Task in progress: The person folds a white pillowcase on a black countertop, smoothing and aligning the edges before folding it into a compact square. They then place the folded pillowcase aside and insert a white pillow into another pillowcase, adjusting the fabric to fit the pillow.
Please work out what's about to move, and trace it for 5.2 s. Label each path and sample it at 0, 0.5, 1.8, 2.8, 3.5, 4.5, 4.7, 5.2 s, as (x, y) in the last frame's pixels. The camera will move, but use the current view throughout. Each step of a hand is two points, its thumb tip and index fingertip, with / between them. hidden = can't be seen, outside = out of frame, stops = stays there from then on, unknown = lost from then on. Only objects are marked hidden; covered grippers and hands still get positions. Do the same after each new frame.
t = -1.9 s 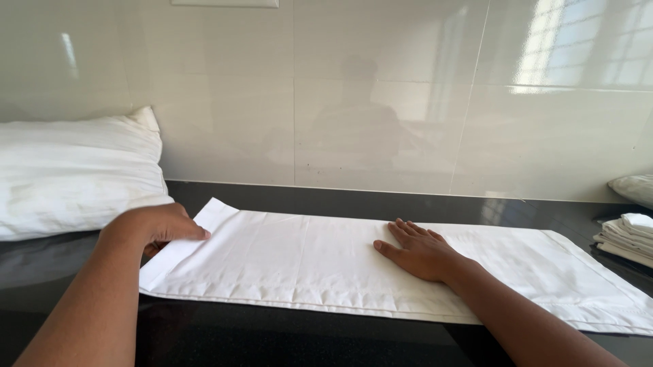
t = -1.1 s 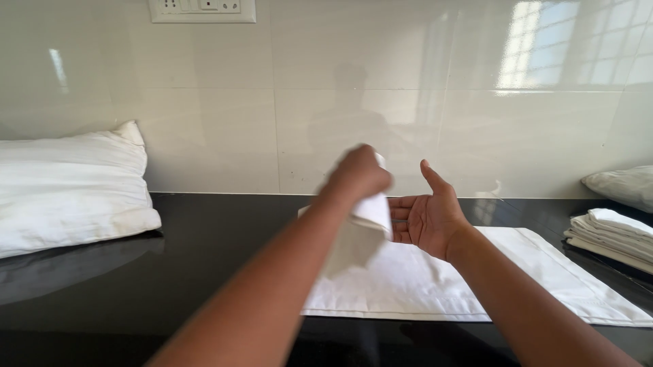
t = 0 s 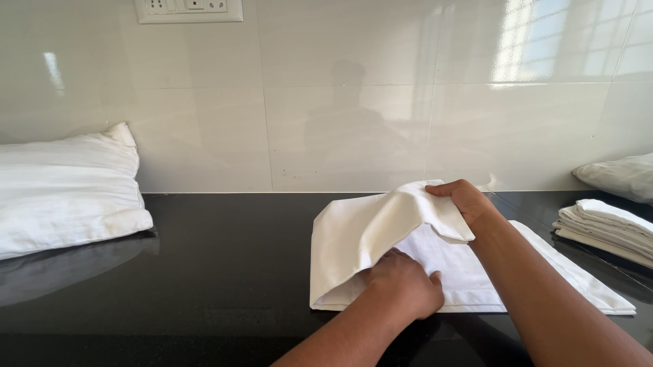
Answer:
white pillowcase: (413, 240) (405, 235) (398, 247) (405, 255) (402, 253) (379, 242) stops
left hand: (440, 275)/(406, 271) (363, 237)/(358, 226) (301, 336)/(295, 309) (307, 322)/(297, 296) (368, 253)/(349, 231) (359, 243)/(340, 229) (353, 237)/(332, 224) (360, 263)/(342, 261)
right hand: (429, 189)/(421, 192) (447, 183)/(441, 187) (461, 221)/(460, 223) (474, 235)/(480, 234) (477, 235)/(484, 231) (460, 229)/(467, 224) (450, 240)/(465, 238) (460, 239)/(459, 239)

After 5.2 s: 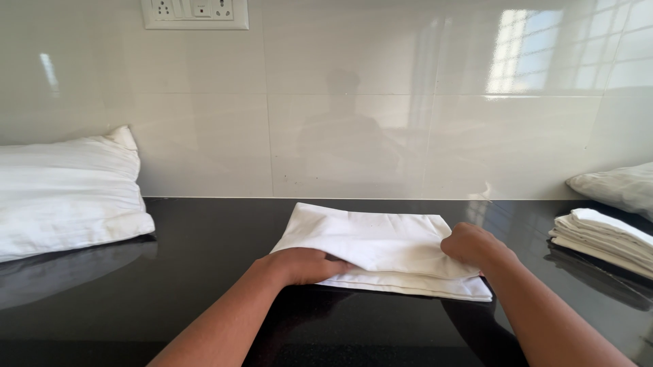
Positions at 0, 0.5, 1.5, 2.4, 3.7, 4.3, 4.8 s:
white pillowcase: (375, 245) (381, 248) (365, 244) (358, 243) (359, 242) (354, 243) (360, 247)
left hand: (356, 270)/(339, 268) (327, 239)/(327, 234) (298, 256)/(288, 234) (333, 258)/(333, 227) (314, 254)/(286, 237) (432, 292)/(393, 283) (427, 281)/(422, 291)
right hand: (455, 248)/(454, 247) (454, 247)/(453, 245) (372, 247)/(415, 232) (370, 236)/(382, 214) (394, 239)/(405, 236) (402, 237)/(408, 230) (404, 236)/(413, 227)

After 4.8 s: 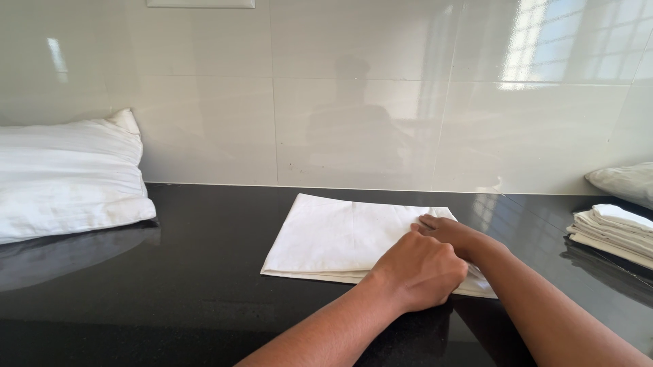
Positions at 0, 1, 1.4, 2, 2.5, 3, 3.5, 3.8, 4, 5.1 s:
white pillowcase: (367, 239) (376, 241) (380, 239) (373, 239) (374, 245) (382, 254) (375, 255) (376, 255) (377, 255) (377, 267)
left hand: (436, 273)/(431, 283) (355, 241)/(331, 219) (374, 242)/(365, 221) (348, 234)/(351, 224) (356, 249)/(369, 220) (380, 272)/(378, 241) (350, 235)/(350, 222) (331, 228)/(315, 210) (336, 233)/(316, 213) (323, 225)/(307, 212)
right hand: (411, 228)/(421, 219) (402, 243)/(414, 219) (392, 225)/(403, 207) (373, 247)/(386, 225) (368, 263)/(377, 229) (384, 235)/(388, 214) (377, 246)/(389, 223) (381, 242)/(399, 219) (387, 241)/(400, 219) (417, 225)/(440, 218)

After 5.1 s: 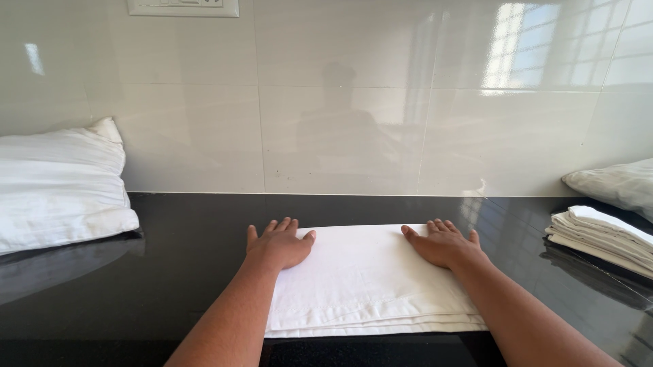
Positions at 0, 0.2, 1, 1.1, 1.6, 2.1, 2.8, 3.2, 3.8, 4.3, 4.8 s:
white pillowcase: (367, 273) (367, 273) (369, 274) (371, 274) (373, 275) (373, 273) (372, 273) (363, 262) (363, 254) stops
left hand: (312, 233)/(296, 219) (300, 233)/(276, 222) (285, 237)/(291, 233) (281, 239)/(289, 235) (283, 232)/(277, 236) (277, 228)/(278, 219) (278, 247)/(279, 248) (279, 235)/(272, 239) (290, 242)/(273, 239) (294, 259)/(276, 244) (285, 253)/(271, 242)
right hand: (406, 230)/(427, 223) (415, 229)/(443, 226) (392, 241)/(418, 227) (393, 239)/(418, 225) (395, 242)/(419, 227) (395, 241)/(420, 227) (394, 241)/(433, 234) (388, 242)/(419, 230) (373, 235)/(409, 221) (350, 256)/(366, 234) (377, 252)/(408, 250)

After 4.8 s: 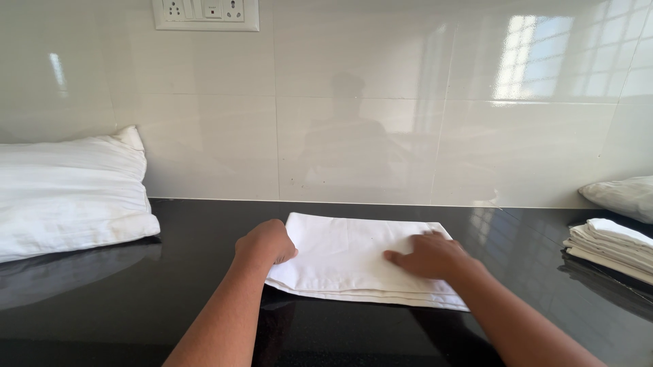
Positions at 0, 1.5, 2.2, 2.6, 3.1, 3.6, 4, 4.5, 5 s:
white pillowcase: (367, 258) (408, 245) (415, 251) (419, 255) (421, 256) (415, 248) (419, 258) (416, 247) (408, 253)
left hand: (293, 255)/(279, 244) (380, 283)/(366, 237) (370, 260)/(368, 256) (368, 272)/(367, 267) (371, 275)/(376, 249) (356, 270)/(375, 243) (364, 269)/(377, 245) (360, 280)/(388, 247) (356, 281)/(401, 253)
right hand: (385, 256)/(416, 254) (415, 209)/(406, 221) (431, 219)/(431, 226) (436, 225)/(438, 231) (445, 230)/(445, 234) (437, 213)/(432, 217) (451, 239)/(456, 231) (442, 212)/(448, 218) (424, 230)/(441, 237)

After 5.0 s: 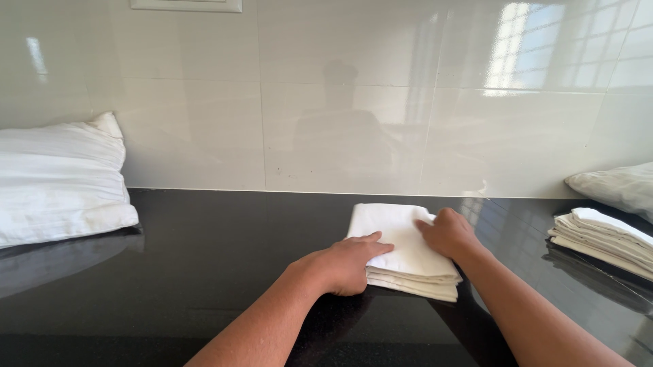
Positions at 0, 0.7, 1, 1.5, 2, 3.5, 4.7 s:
white pillowcase: (402, 247) (401, 247) (389, 241) (375, 238) (379, 239) (380, 231) (381, 241)
left hand: (349, 275)/(395, 248) (367, 271)/(378, 233) (366, 267)/(381, 230) (337, 271)/(361, 251) (366, 272)/(375, 260) (360, 280)/(375, 243) (346, 281)/(369, 243)
right hand: (418, 224)/(436, 231) (424, 240)/(430, 234) (410, 235)/(424, 223) (375, 242)/(408, 226) (395, 243)/(409, 230) (418, 229)/(425, 225) (426, 237)/(425, 234)

